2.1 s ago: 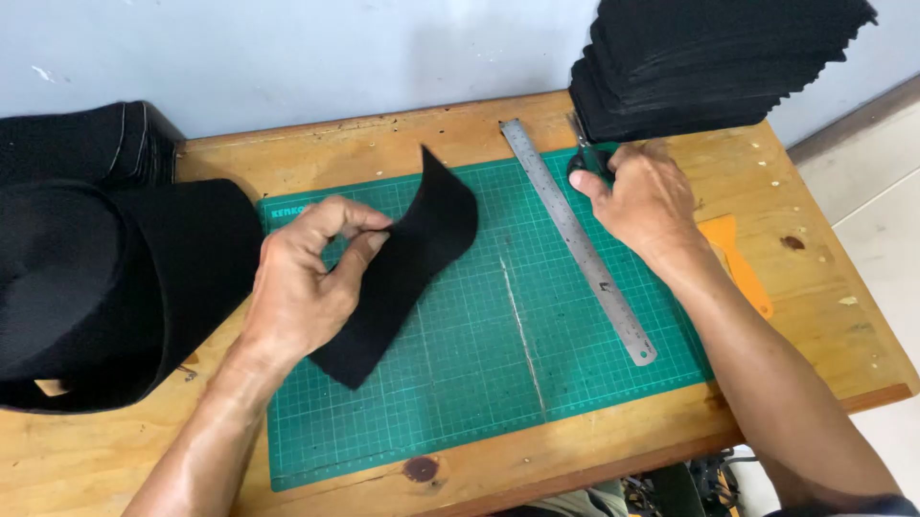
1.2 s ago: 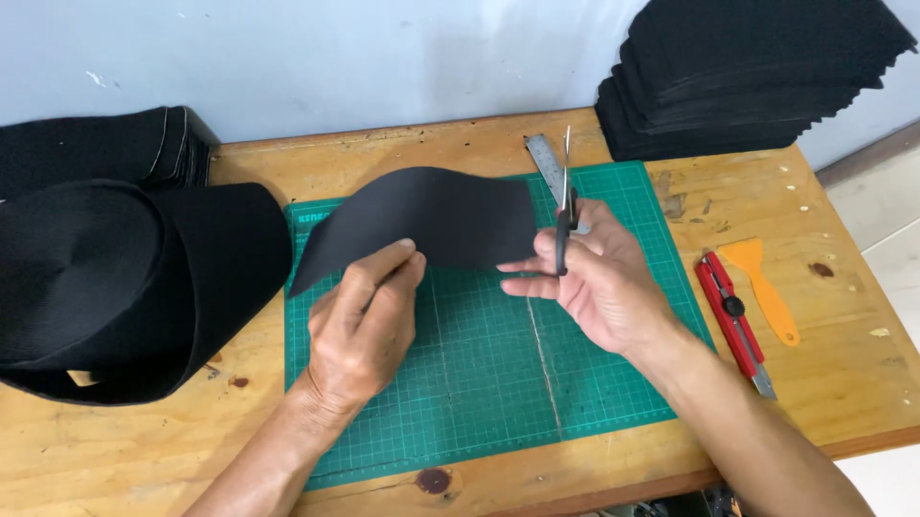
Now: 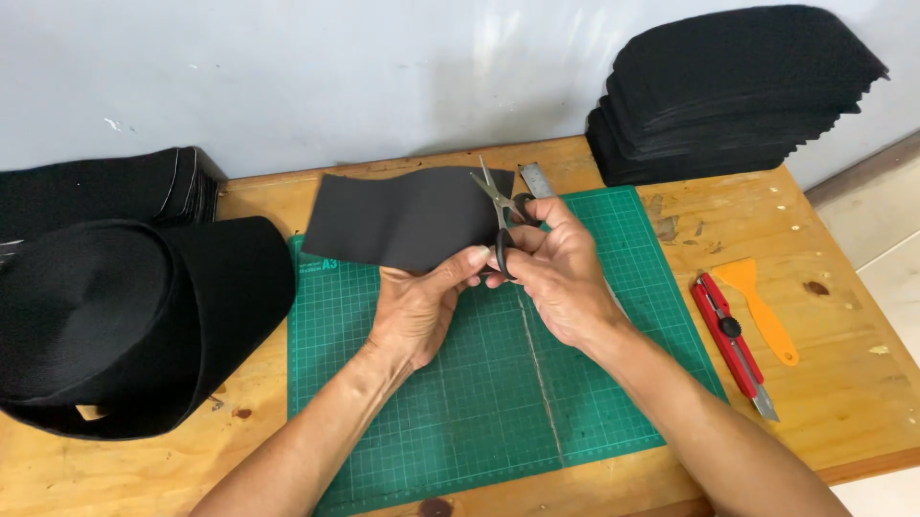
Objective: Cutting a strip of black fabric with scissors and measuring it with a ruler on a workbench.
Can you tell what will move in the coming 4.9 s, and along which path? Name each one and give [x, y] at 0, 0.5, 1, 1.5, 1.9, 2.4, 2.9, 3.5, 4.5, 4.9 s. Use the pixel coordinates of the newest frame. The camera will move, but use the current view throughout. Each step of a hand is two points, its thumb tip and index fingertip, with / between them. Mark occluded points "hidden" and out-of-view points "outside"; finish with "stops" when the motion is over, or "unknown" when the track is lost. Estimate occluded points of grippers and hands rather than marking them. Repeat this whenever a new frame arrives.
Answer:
black fabric strip: [408, 215] [370, 201] [368, 198] [370, 203] [374, 206] [379, 211] [388, 217] [392, 239] [413, 311] [382, 282]
black-handled scissors: [502, 213] [511, 236] [478, 270] [473, 270] [479, 268] [479, 263] [485, 258] [533, 226] [511, 245] [503, 264]
left hand: [485, 255]/[464, 222] [429, 215]/[417, 210] [432, 213]/[413, 207] [436, 213]/[415, 203] [438, 222]/[418, 211] [443, 227]/[423, 214] [455, 232]/[432, 213] [470, 244]/[453, 238] [465, 267]/[458, 245] [408, 224]/[401, 230]
right hand: [484, 252]/[509, 215] [497, 258]/[498, 262] [469, 298]/[467, 314] [464, 298]/[465, 315] [465, 296]/[467, 316] [468, 294]/[476, 311] [473, 287]/[484, 308] [506, 247]/[500, 259] [492, 275]/[506, 262] [493, 297]/[504, 303]

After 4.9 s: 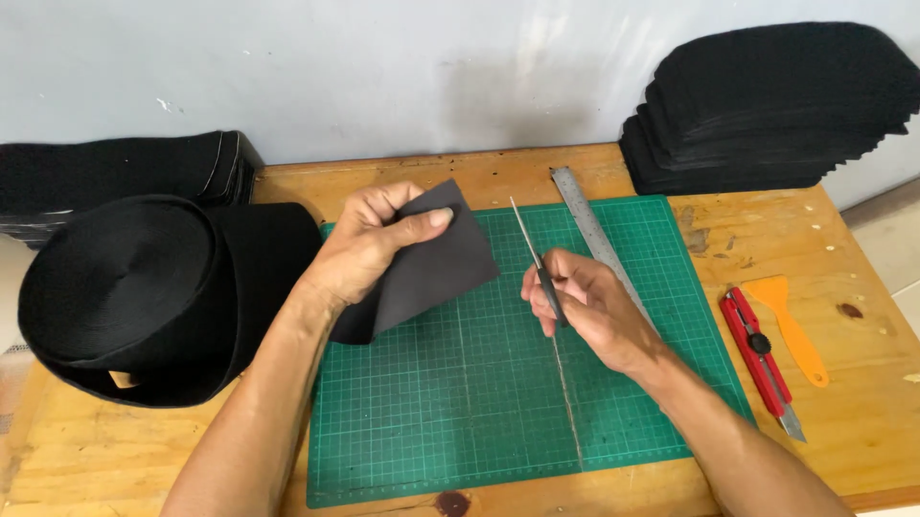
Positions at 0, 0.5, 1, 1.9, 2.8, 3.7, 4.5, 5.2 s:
black fabric strip: [417, 273] [420, 273] [423, 274] [430, 280] [430, 284] [434, 290] [443, 299] [445, 305]
black-handled scissors: [539, 263] [514, 286] [515, 284] [518, 281] stops
left hand: [447, 217]/[439, 223] [452, 215]/[439, 224] [451, 214]/[441, 221] [461, 224]/[452, 231] [462, 221]/[450, 233] [470, 229]/[460, 240] [475, 237]/[471, 246] [483, 242]/[479, 250]
right hand: [528, 294]/[536, 302] [516, 312]/[523, 325] [514, 317]/[525, 330] [515, 314]/[526, 330] [511, 317]/[526, 331] [513, 318]/[529, 331] [514, 313]/[526, 328] [513, 308]/[528, 328]

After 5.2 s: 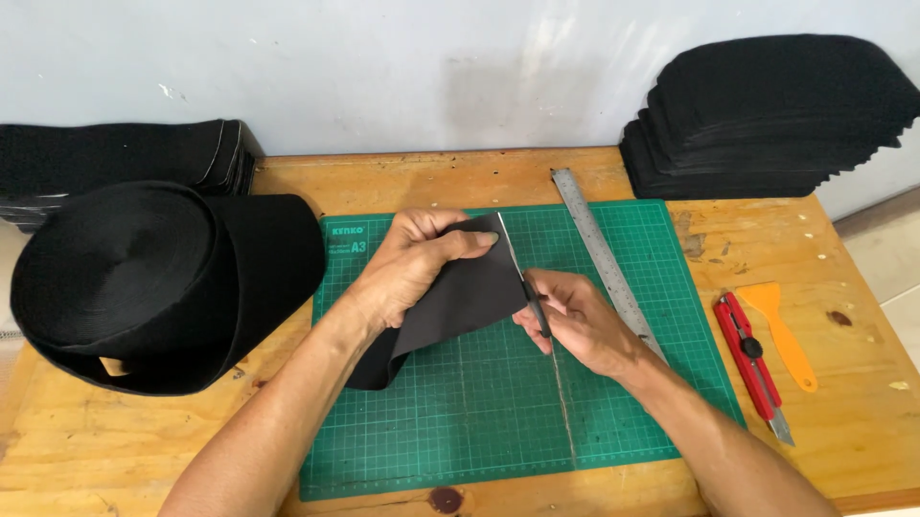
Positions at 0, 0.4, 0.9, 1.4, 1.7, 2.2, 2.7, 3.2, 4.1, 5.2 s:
black fabric strip: [446, 302] [446, 302] [440, 321] [400, 284] stops
black-handled scissors: [523, 279] [522, 275] [546, 253] [532, 271] [523, 284] stops
left hand: [485, 240]/[481, 248] [487, 241]/[483, 250] [505, 288]/[489, 268] [455, 235]/[435, 215] [454, 231]/[434, 212] [452, 227]/[432, 208] [451, 226]/[433, 208] [456, 225]/[435, 206] [454, 229]/[436, 208] [454, 233]/[436, 212]
right hand: [514, 306]/[528, 326] [516, 304]/[528, 324] [525, 280]/[533, 276] [532, 302]/[542, 314] [526, 313]/[537, 326] [522, 313]/[536, 331] stops

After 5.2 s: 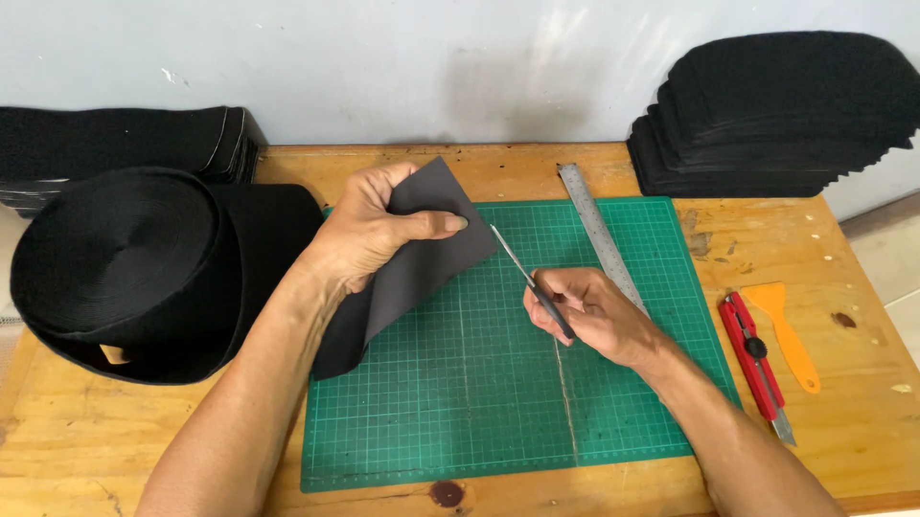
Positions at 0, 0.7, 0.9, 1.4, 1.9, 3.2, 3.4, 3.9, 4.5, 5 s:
black fabric strip: [405, 274] [404, 277] [406, 280] [415, 284] [415, 284] [426, 294] [427, 294] [432, 294] [434, 295] [435, 305]
left hand: [462, 226]/[444, 204] [464, 228]/[446, 207] [468, 230]/[449, 209] [476, 242]/[459, 220] [479, 233]/[462, 220] [485, 240]/[472, 239] [485, 240]/[472, 240] [482, 232]/[479, 238] [485, 232]/[480, 238] [498, 242]/[490, 250]

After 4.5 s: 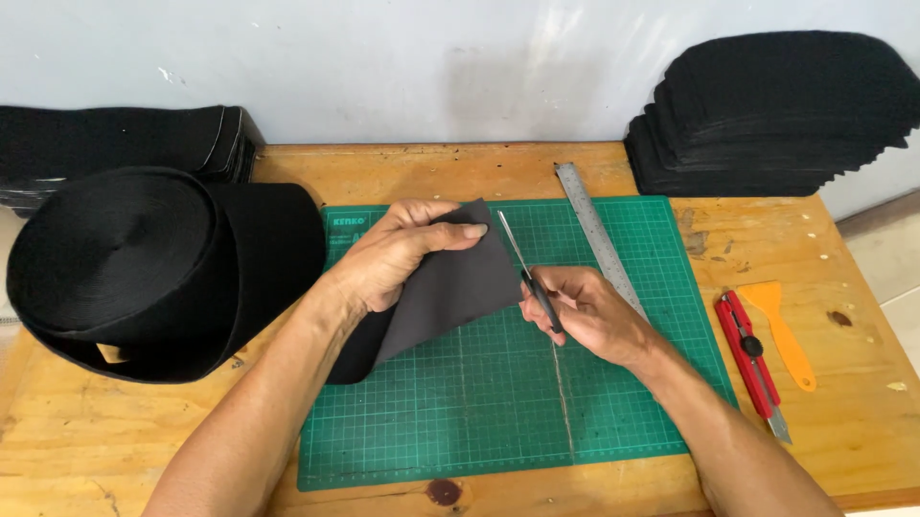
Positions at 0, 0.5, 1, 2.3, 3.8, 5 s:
black fabric strip: [431, 294] [432, 305] [432, 308] [428, 343] [446, 194] [439, 183]
black-handled scissors: [528, 273] [525, 278] [525, 278] [536, 252] [555, 247] [533, 269]
left hand: [482, 231]/[477, 237] [495, 242]/[487, 250] [493, 245]/[486, 253] [506, 302]/[501, 301] [484, 221]/[455, 189] [480, 210]/[445, 165]
right hand: [522, 301]/[535, 321] [518, 309]/[535, 324] [521, 306]/[536, 326] [529, 281]/[537, 249] [542, 272]/[538, 274] [524, 298]/[536, 321]

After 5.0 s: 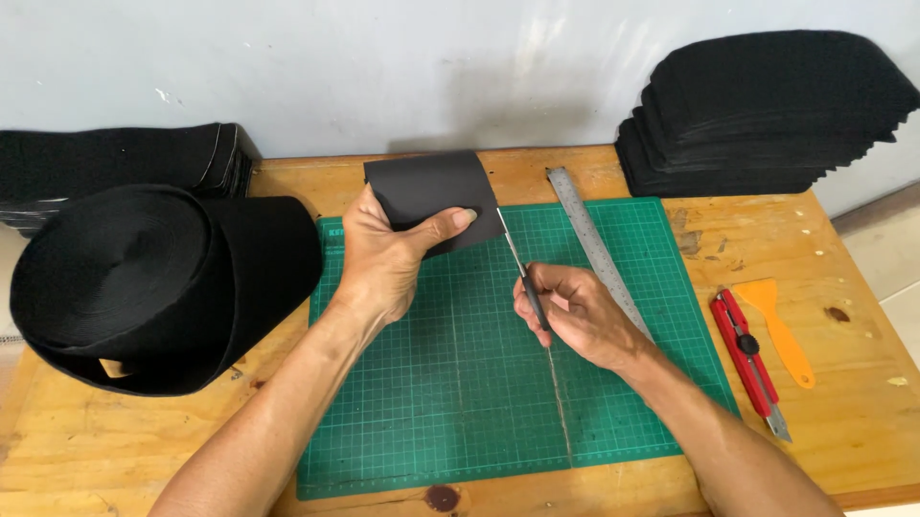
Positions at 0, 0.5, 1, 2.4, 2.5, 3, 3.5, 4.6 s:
black fabric strip: [428, 191] [434, 192] [435, 193] [444, 195] [445, 195] [453, 201] [449, 198] [427, 183]
left hand: [469, 216]/[434, 173] [473, 219]/[439, 175] [473, 220]/[439, 175] [487, 231]/[450, 181] [488, 233]/[453, 183] [492, 241]/[459, 192] [492, 240]/[457, 188] [464, 217]/[429, 172]

